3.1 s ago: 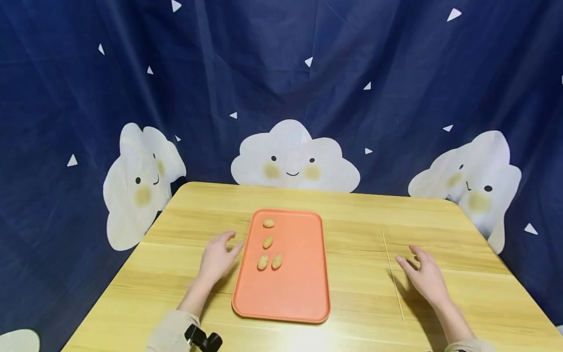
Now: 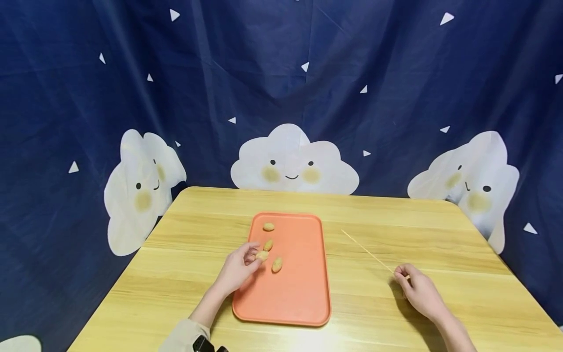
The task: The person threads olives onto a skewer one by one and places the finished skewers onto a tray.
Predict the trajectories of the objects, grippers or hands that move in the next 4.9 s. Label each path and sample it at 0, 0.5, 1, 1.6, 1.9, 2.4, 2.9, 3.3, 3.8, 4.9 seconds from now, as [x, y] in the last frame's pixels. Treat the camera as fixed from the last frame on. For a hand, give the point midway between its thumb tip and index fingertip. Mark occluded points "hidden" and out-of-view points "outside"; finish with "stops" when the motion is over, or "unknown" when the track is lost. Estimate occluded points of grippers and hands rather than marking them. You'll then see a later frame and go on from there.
thin wooden skewer: [373, 256] [365, 263] [349, 269] [329, 275] [328, 274] [328, 275] [326, 277] stops
yellow-green olive: [262, 256] [267, 256] [271, 254] [274, 255] [274, 256] [275, 257] [275, 258] [277, 260] [280, 262] [284, 264]
left hand: [259, 255] [266, 258] [270, 256] [273, 255] [272, 256] [273, 258] [273, 261] [275, 262] [279, 264] [283, 266]
right hand: [395, 275] [388, 278] [375, 285] [360, 291] stops

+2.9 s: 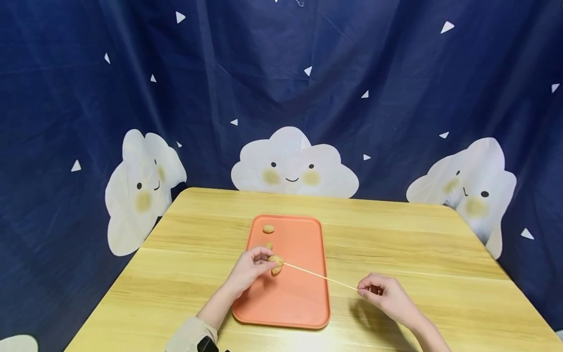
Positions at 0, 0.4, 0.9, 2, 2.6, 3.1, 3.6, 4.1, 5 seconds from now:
thin wooden skewer: [326, 279] [327, 278] [328, 280] [324, 279] [321, 278] [320, 277] [318, 276] [315, 275] [302, 274]
yellow-green olive: [276, 260] [278, 261] [281, 264] [285, 265] [285, 265] [288, 266] [291, 266] [292, 267] [295, 270]
left hand: [274, 263] [276, 263] [280, 266] [284, 268] [284, 267] [286, 267] [288, 267] [290, 267] [292, 270]
right hand: [358, 296] [360, 296] [361, 297] [357, 296] [354, 295] [353, 294] [350, 293] [347, 292] [335, 290]

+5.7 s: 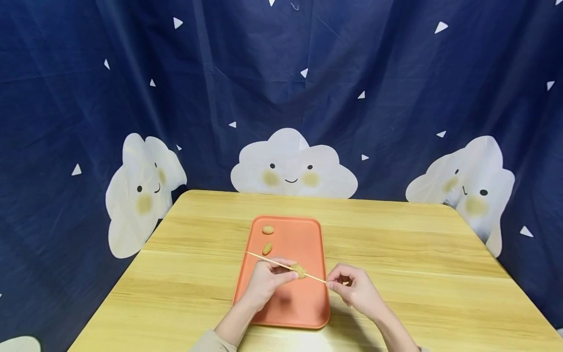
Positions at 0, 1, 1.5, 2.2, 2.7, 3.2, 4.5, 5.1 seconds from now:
thin wooden skewer: [295, 270] [287, 268] [283, 268] [281, 268] [290, 255] [310, 245] [313, 248] [316, 249]
yellow-green olive: [298, 271] [304, 275] [307, 279] [305, 275] [310, 267] [329, 262] [333, 265] [334, 265]
left hand: [295, 271] [301, 276] [304, 279] [302, 275] [298, 268] [273, 255] [278, 267] [277, 260]
right hand: [326, 287] [316, 286] [314, 288] [315, 284] [320, 277] [338, 273] [344, 274] [345, 273]

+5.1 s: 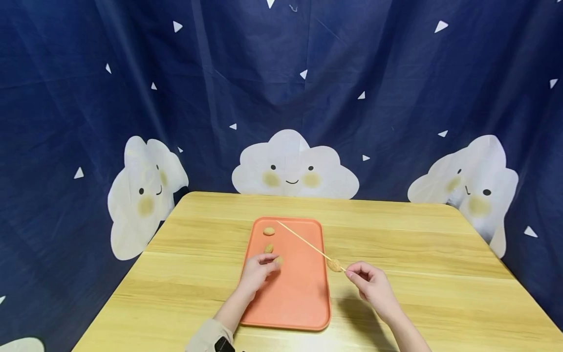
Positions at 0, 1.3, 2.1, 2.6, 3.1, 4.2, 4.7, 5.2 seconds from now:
thin wooden skewer: [317, 250] [323, 256] [324, 258] [326, 260] [330, 278] [331, 284] stops
yellow-green olive: [334, 266] [342, 272] [342, 274] [344, 275] [350, 290] [356, 297] stops
yellow-green olive: [278, 261] [286, 263] [291, 270] [293, 271] [287, 267] [284, 264] [286, 267] [289, 269]
left hand: [278, 261] [285, 261] [291, 273] [289, 271] [284, 267] [280, 263] [283, 267] [285, 268]
right hand: [345, 275] [352, 282] [352, 285] [354, 286] [363, 298] [369, 305] stops

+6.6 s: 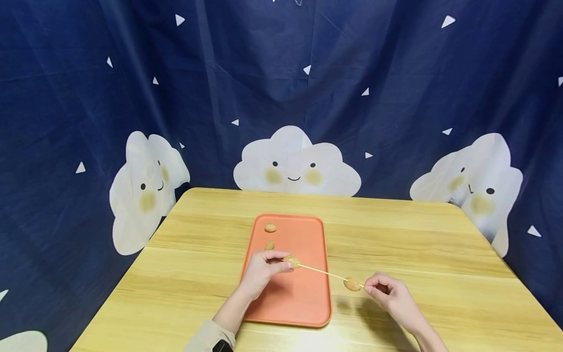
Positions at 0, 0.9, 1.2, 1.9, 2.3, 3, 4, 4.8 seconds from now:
thin wooden skewer: [330, 275] [329, 272] [326, 271] [321, 271] [320, 271] [320, 272] [316, 272] [313, 269]
yellow-green olive: [352, 285] [351, 283] [348, 282] [343, 280] [342, 281] [342, 282] [339, 282] [337, 279]
yellow-green olive: [293, 262] [296, 262] [297, 262] [297, 263] [299, 264] [305, 267] [311, 270] [316, 270]
left hand: [289, 261] [293, 260] [293, 261] [293, 262] [296, 263] [302, 265] [307, 268] [311, 268]
right hand: [365, 291] [364, 290] [360, 288] [355, 286] [355, 287] [355, 289] [351, 287] [348, 284]

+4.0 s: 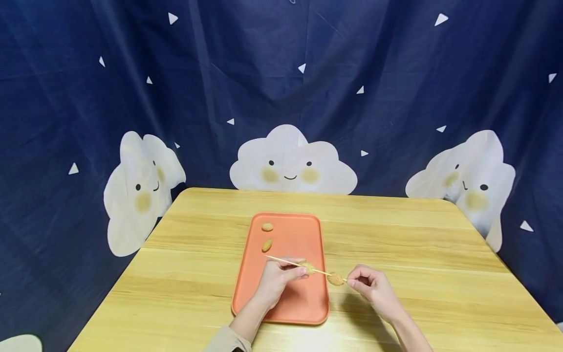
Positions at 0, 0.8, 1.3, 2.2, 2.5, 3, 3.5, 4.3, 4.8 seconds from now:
thin wooden skewer: [313, 270] [310, 267] [311, 268] [305, 267] [309, 261] [318, 258] [321, 257] stops
yellow-green olive: [336, 280] [334, 277] [333, 277] [325, 277] [329, 273] [336, 271] [339, 272] stops
yellow-green olive: [308, 268] [312, 268] [317, 270] [309, 268] [313, 264] [321, 261] [323, 260] stops
left hand: [304, 266] [308, 266] [312, 267] [304, 265] [297, 261] [270, 248] [260, 239] [268, 244] [268, 246]
right hand: [348, 285] [345, 282] [345, 283] [335, 283] [340, 281] [346, 280] [350, 279] stops

